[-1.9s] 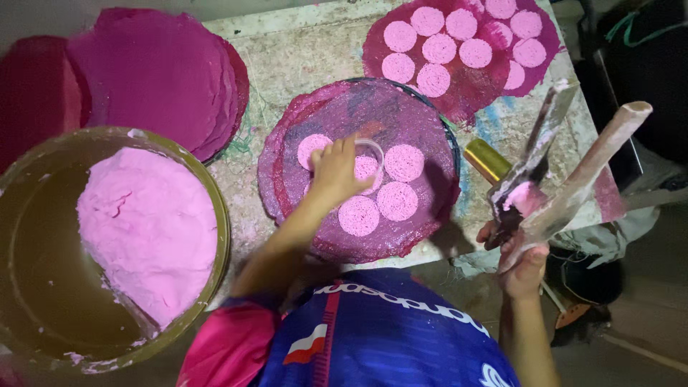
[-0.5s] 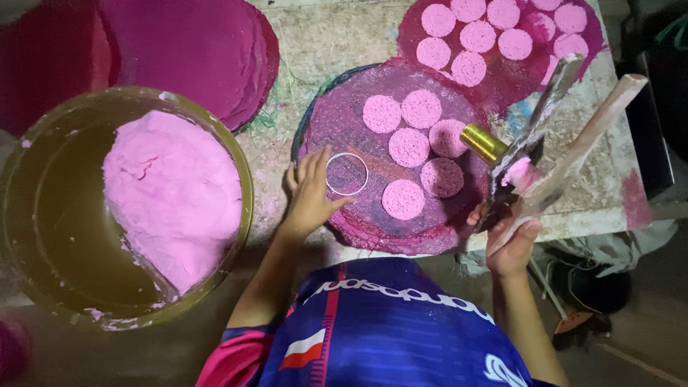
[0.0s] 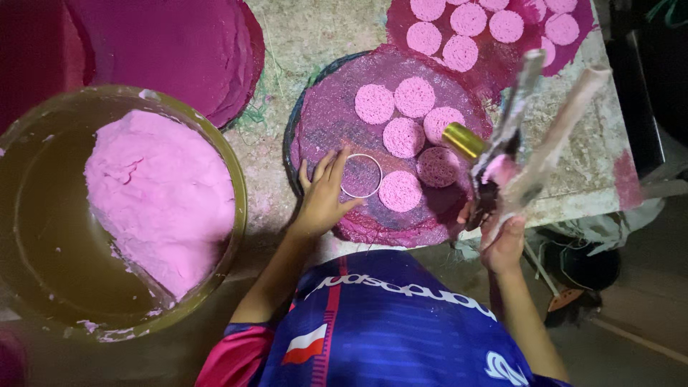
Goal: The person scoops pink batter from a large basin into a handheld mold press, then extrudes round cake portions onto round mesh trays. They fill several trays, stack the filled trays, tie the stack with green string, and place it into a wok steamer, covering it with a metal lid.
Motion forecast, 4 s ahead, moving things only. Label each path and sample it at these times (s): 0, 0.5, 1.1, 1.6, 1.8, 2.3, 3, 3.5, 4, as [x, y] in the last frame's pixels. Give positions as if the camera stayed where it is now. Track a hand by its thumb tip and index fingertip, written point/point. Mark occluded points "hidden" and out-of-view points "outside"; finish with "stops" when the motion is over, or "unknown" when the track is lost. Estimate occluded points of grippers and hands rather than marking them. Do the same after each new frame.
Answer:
wooden mold press with brass cylinder: [507, 167] [380, 162] [369, 155] [354, 157] [367, 145] [352, 141] [535, 167] [550, 193] [541, 191]
left hand: [363, 204]/[345, 148] [277, 106]/[308, 112] [279, 118]/[298, 127] [258, 114]/[284, 123] [273, 108]/[295, 117] [251, 98]/[285, 102] [358, 196]/[343, 134] [359, 212]/[359, 150] [355, 200]/[346, 139]
right hand: [525, 224]/[481, 194] [422, 167]/[429, 209] [395, 168]/[417, 179] [379, 166]/[394, 180] [392, 157]/[413, 172] [385, 155]/[398, 164] [552, 212]/[511, 197] [562, 240]/[521, 219] [553, 239]/[513, 218]

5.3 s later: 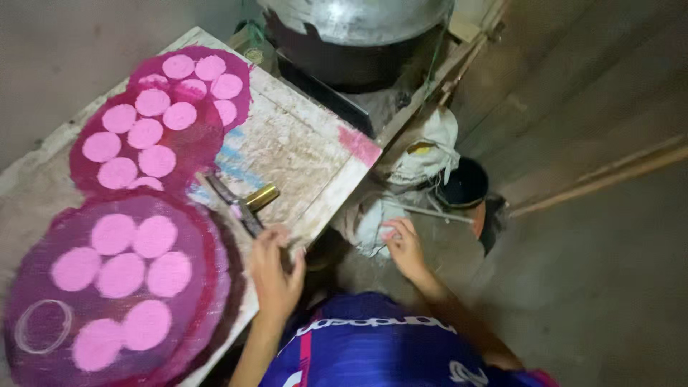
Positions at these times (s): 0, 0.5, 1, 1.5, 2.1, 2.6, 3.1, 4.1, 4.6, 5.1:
wooden mold press with brass cylinder: [242, 210] [232, 202] outside outside stops
domed metal wok lid: [355, 13] [355, 13] [355, 13] [355, 13] outside outside outside outside outside outside
left hand: [292, 250]/[274, 234] [259, 219]/[216, 205] [3, 164]/outside outside [218, 125]/[183, 105] [332, 160]/[317, 156] [328, 161]/[311, 160] [311, 157]/[295, 159] [211, 55]/[232, 55] outside
right hand: [382, 235]/[383, 224] [379, 183]/[375, 177] [325, 140]/[322, 138] [340, 171]/[334, 172] outside unknown

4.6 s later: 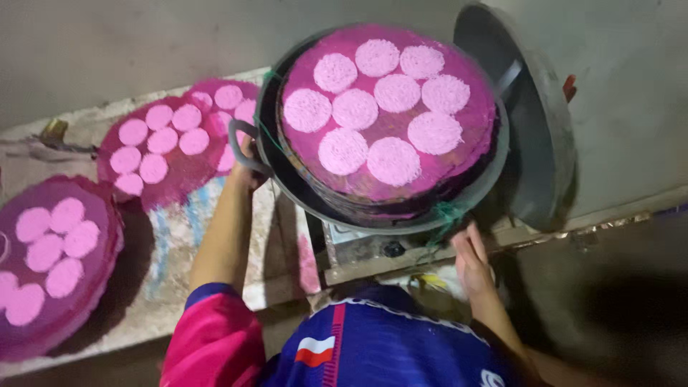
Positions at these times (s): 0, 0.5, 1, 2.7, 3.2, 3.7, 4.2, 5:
stack of cake trays tied with green string: [385, 116] [380, 125] [376, 128] [254, 84] [79, 309] [159, 298] [168, 303] [151, 330]
left hand: [250, 123]/[274, 127] [233, 36]/[242, 53] [217, 58]/[222, 68] [96, 16]/[97, 19] [52, 181]/[58, 184] outside [64, 302]/[81, 304] [118, 380]/[112, 366]
right hand: [461, 240]/[463, 217] [607, 235]/[586, 238] [658, 211]/[652, 212] [366, 22]/[367, 43] [219, 89]/[245, 102] [101, 154]/[89, 175] [144, 271]/[139, 261] [384, 120]/[381, 114]

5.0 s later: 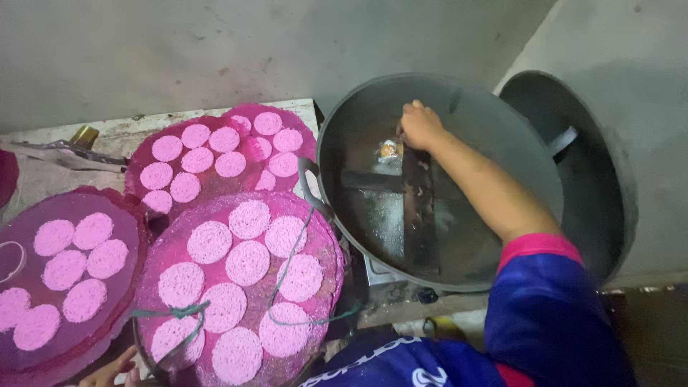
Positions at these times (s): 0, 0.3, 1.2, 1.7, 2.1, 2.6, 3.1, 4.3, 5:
stack of cake trays tied with green string: [242, 290] [242, 290] [242, 290] [242, 290] [242, 290] [242, 290] [242, 290] [461, 256] [464, 264]
small plastic bag of brown food: [388, 152] [388, 152] [410, 137] [455, 106] [270, 143] [89, 188] outside hidden hidden
left hand: [140, 349]/[137, 334] [145, 354]/[140, 343] [163, 306]/[161, 284] [108, 349]/[108, 331] [89, 347]/[90, 330] outside [160, 372]/[169, 362] [384, 278]/[376, 265] [339, 253]/[349, 239]
right hand: [402, 138]/[399, 133] [399, 143]/[399, 139] [434, 120]/[435, 114] [494, 75]/[505, 64] [324, 111]/[318, 89] [41, 158]/[30, 139] outside [493, 233]/[496, 229] [629, 163]/[610, 152]

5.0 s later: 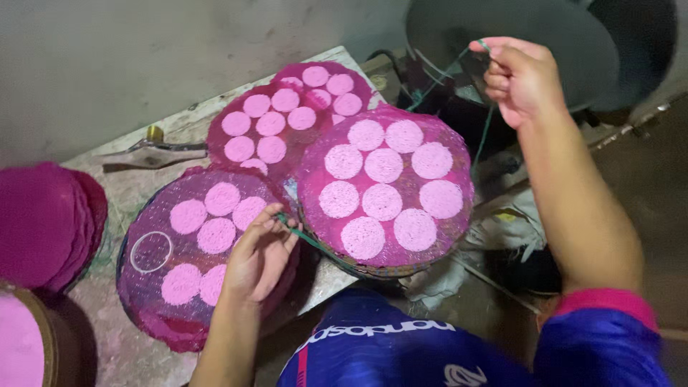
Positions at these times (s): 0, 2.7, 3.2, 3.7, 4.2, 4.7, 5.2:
domed metal wok lid: [640, 48] [640, 48] [640, 48] [640, 48] [601, 35] outside [619, 11]
stack of cake trays tied with green string: [384, 191] [464, 79] [469, 81] [468, 73] [468, 73] [468, 73] hidden
left hand: [272, 225]/[279, 209] outside [343, 15]/[330, 6] [386, 209]/[374, 208] [388, 204]/[375, 205] [407, 201]/[388, 198] [519, 115]/[510, 81]

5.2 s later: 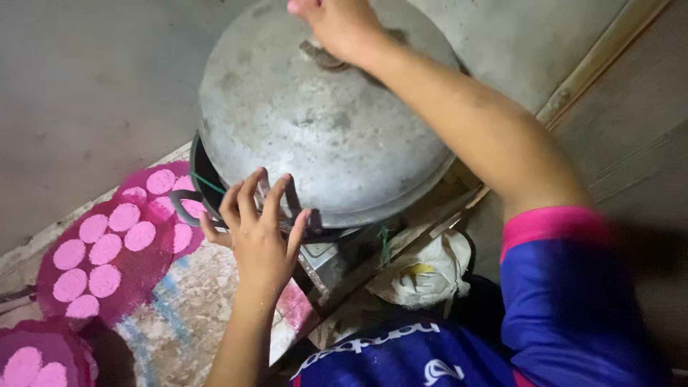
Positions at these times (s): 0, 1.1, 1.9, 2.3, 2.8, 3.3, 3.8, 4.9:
stack of purple mesh trays with pink cakes: [41, 360] [41, 360] [41, 360] [41, 360] [41, 360] [41, 360] outside outside
domed metal wok lid: [328, 113] [291, 151] [304, 139] [292, 141] [68, 274] stops
left hand: [310, 213]/[286, 179] [283, 215]/[254, 190] [273, 282]/[267, 265] [232, 342]/[226, 327] outside outside outside outside

